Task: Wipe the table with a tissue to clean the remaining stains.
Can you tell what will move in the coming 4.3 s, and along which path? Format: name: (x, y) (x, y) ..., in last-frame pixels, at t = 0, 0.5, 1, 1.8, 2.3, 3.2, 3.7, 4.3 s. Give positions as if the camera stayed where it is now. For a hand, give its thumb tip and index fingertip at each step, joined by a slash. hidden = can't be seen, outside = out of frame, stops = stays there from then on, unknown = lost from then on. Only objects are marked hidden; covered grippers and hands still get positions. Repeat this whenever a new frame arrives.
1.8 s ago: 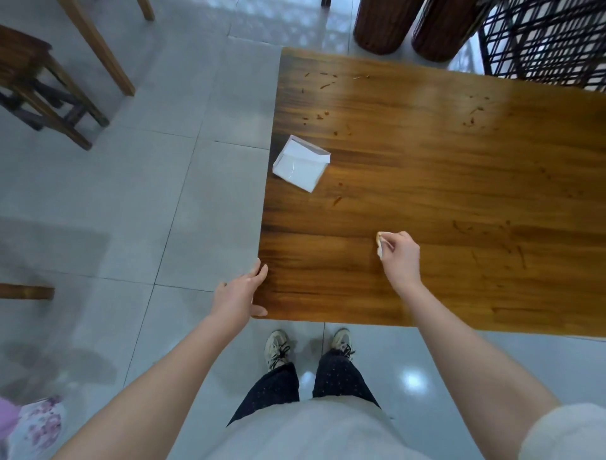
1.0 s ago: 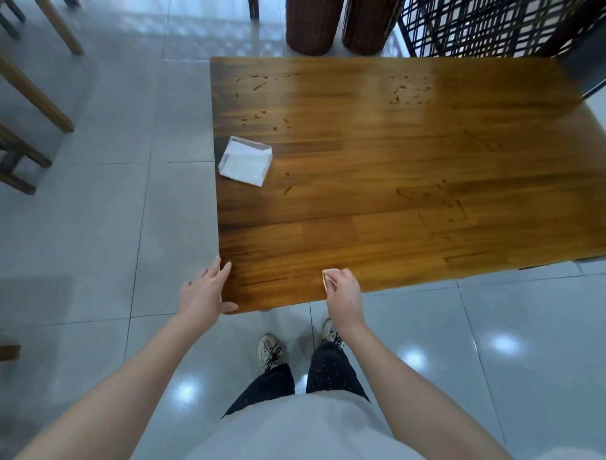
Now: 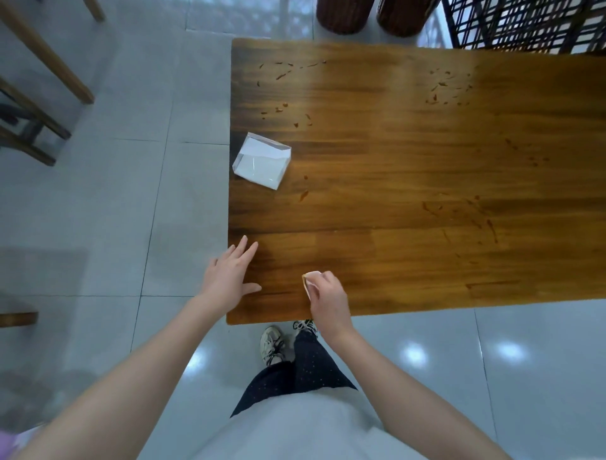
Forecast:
crumpled stained tissue: (309, 280) (347, 256) (317, 191) (317, 165) (315, 165) (290, 137) (304, 123) (295, 114)
left hand: (261, 283)/(255, 238) (264, 266)/(258, 224) (276, 238)/(272, 197) (276, 234)/(269, 191) (278, 229)/(271, 187) (295, 219)/(296, 187) (312, 205)/(307, 168) (301, 199)/(294, 170)
right hand: (313, 283)/(306, 280) (348, 262)/(343, 259) (322, 190)/(317, 183) (321, 166)/(315, 164) (319, 167)/(314, 167) (295, 138)/(288, 138) (309, 123)/(305, 123) (299, 114)/(293, 113)

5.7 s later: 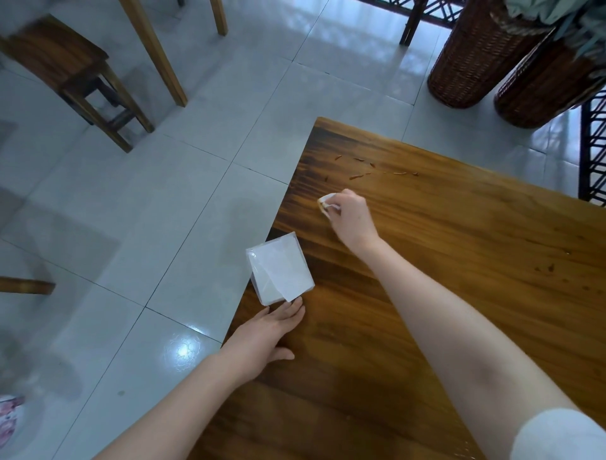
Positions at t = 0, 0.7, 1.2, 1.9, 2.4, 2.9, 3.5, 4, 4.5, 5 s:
crumpled stained tissue: (326, 202) (367, 201) (377, 205) (332, 175) (349, 153) (373, 158) (400, 170) (325, 182) (374, 155) (399, 170)
left hand: (296, 346)/(308, 299) (347, 317)/(369, 280) (303, 214)/(318, 196) (268, 216)/(309, 198) (266, 215)/(311, 197) (271, 216)/(310, 197) stops
right hand: (329, 207)/(326, 202) (372, 204)/(368, 200) (382, 208)/(377, 202) (336, 176)/(333, 176) (353, 153)/(348, 160) (376, 158)/(372, 157) (404, 171)/(396, 173) (331, 198)/(324, 182) (382, 153)/(375, 155) (406, 172)/(397, 175)

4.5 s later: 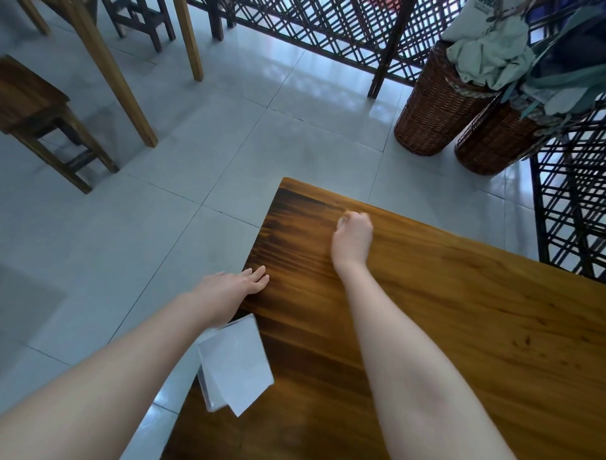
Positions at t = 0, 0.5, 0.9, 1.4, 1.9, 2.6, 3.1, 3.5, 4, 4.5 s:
crumpled stained tissue: (342, 220) (368, 236) (322, 245) (356, 298) (372, 394) outside outside outside outside outside
left hand: (224, 291)/(275, 265) (227, 294)/(273, 267) (225, 293)/(273, 267) (238, 298)/(271, 269) (229, 328)/(271, 294) outside outside outside outside outside
right hand: (349, 219)/(343, 219) (375, 239)/(366, 240) (323, 258)/(317, 249) (358, 308)/(353, 298) (372, 406)/(368, 386) outside outside outside outside outside

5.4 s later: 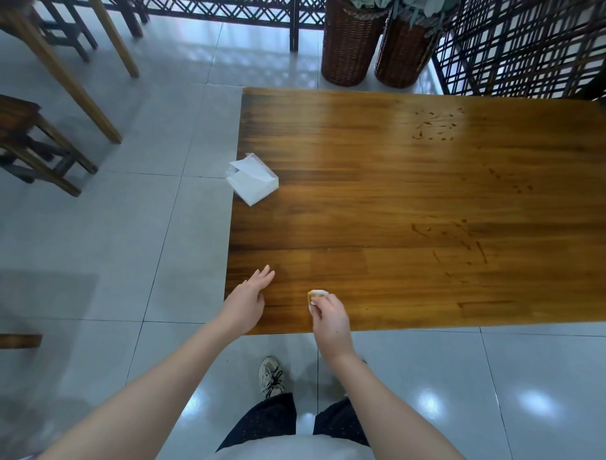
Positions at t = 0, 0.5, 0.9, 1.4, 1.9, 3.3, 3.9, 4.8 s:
crumpled stained tissue: (315, 297) (364, 294) (434, 304) (453, 300) (487, 279) (482, 260) (427, 253) (452, 248)
left hand: (255, 290)/(271, 266) (273, 296)/(286, 269) (329, 299)/(343, 273) (380, 305)/(391, 278) (405, 301)/(403, 270) (393, 273)/(402, 252) stops
right hand: (314, 303)/(310, 298) (366, 301)/(359, 295) (438, 313)/(431, 308) (456, 306)/(447, 302) (488, 283)/(482, 277) (485, 262)/(479, 259) (428, 257)/(421, 254) (453, 253)/(445, 250)

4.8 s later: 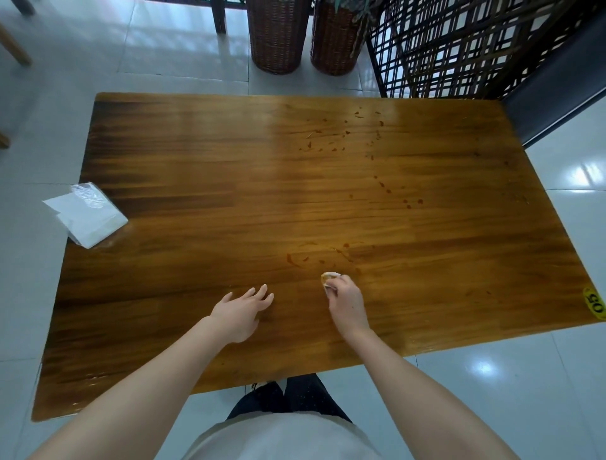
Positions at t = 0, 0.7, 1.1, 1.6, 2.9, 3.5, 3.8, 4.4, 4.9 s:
crumpled stained tissue: (329, 279) (297, 276) (390, 253) (303, 264) (306, 240) (328, 227) (290, 243) (286, 250) (290, 246)
left hand: (254, 314)/(274, 289) (251, 284)/(263, 256) (256, 269)/(264, 241) (259, 248)/(269, 222) (243, 251)/(268, 227) (244, 251)/(268, 226) (245, 251)/(269, 226) stops
right hand: (328, 285)/(323, 280) (298, 279)/(291, 275) (392, 258)/(390, 254) (305, 271)/(299, 267) (305, 247)/(300, 244) (330, 232)/(324, 229) (290, 252)/(285, 245) (290, 254)/(292, 238) (291, 254)/(292, 253)

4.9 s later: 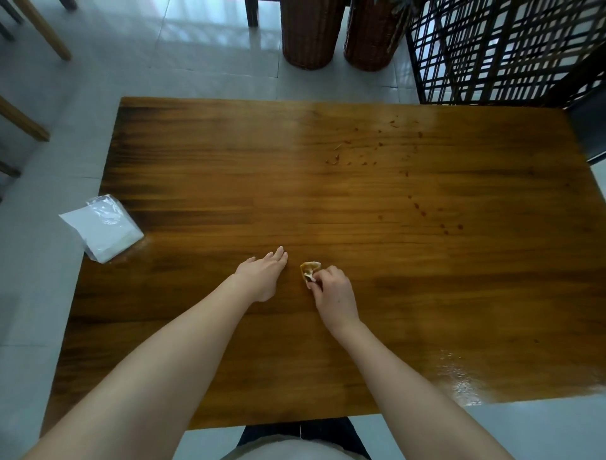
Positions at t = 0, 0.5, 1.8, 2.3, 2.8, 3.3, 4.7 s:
crumpled stained tissue: (310, 271) (365, 285) outside outside hidden hidden hidden
left hand: (265, 277)/(288, 247) (292, 291)/(310, 257) (565, 303)/(580, 273) (594, 290)/(598, 256) outside/(599, 260) (530, 360)/(520, 317) (180, 433)/(162, 388)
right hand: (310, 281)/(311, 279) (367, 296)/(366, 292) outside outside outside outside (289, 302)/(281, 304)

